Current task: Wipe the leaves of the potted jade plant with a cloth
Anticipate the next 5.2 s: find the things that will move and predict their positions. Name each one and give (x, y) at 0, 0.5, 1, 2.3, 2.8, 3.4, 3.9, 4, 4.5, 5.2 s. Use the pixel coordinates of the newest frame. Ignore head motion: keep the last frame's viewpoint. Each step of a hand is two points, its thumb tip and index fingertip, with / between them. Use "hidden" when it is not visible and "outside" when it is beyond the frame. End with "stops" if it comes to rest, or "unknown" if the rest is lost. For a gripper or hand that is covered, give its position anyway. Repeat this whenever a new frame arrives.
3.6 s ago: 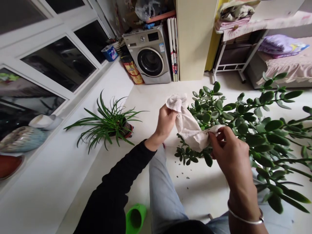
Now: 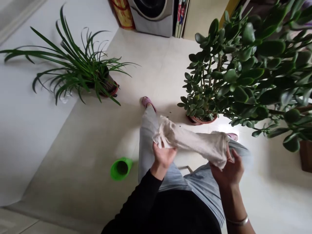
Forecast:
off-white cloth: (194, 141) (203, 135) (208, 128) (196, 120) (192, 122) (195, 118) stops
left hand: (160, 133)/(166, 126) (186, 130)/(187, 126) (190, 122)/(193, 121) (191, 111)/(190, 113) (189, 116)/(184, 116) (193, 115)/(191, 115) stops
right hand: (227, 150)/(223, 142) (222, 144)/(228, 142) unknown

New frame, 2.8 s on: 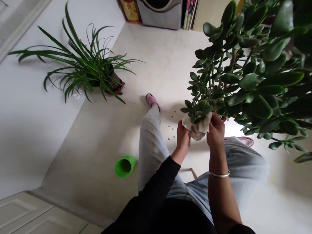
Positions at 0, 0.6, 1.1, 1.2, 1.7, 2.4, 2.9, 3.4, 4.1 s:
off-white cloth: (197, 129) (201, 124) (201, 123) (201, 123) (201, 123) (202, 124) (205, 123) (203, 123) (202, 126)
left hand: (194, 122)/(189, 120) (198, 121)/(197, 121) (199, 120)/(197, 119) (199, 119)/(198, 119) (198, 120)/(199, 121) (199, 120)/(197, 120) (195, 121)/(196, 126) (199, 120)/(197, 118) (191, 117)/(197, 116)

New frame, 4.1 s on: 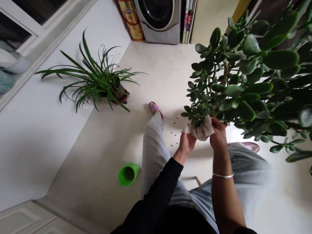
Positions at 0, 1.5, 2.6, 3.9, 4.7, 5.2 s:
left hand: (190, 122)/(196, 121) (197, 127)/(198, 129) (190, 128)/(190, 131) (198, 117)/(194, 120) (197, 116)/(194, 123) (198, 121)/(196, 126)
right hand: (204, 120)/(205, 124) (203, 118)/(199, 119) (215, 125)/(208, 125) (198, 125)/(199, 123) (198, 124)/(199, 124) (199, 127)/(198, 124)

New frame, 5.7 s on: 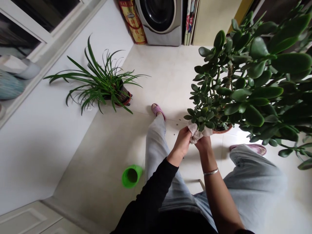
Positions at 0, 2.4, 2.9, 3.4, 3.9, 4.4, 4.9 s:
off-white cloth: (199, 133) (195, 144) (194, 136) (197, 135) stops
left hand: (198, 124)/(197, 131) (184, 126)/(183, 130) (191, 118)/(188, 119) (193, 121)/(190, 120) (191, 122)/(190, 122) (193, 122)/(191, 121) (195, 119)/(192, 123)

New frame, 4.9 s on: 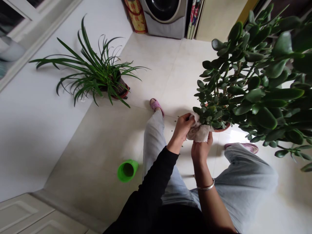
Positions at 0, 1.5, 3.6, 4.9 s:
right hand: (199, 128)/(204, 122) (197, 129)/(198, 124) (197, 127)/(197, 122) (200, 130)/(202, 126)

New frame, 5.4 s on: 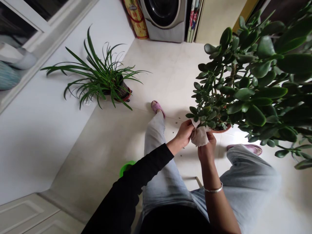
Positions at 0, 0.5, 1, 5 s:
off-white cloth: (199, 135) (200, 137) (200, 133) (192, 161)
left hand: (203, 119)/(198, 123) (204, 124)/(199, 126) (205, 124)/(199, 125) (180, 150)/(192, 140)
right hand: (197, 131)/(200, 128) (198, 134)/(201, 129) (223, 127)/(222, 126) (198, 156)/(188, 152)

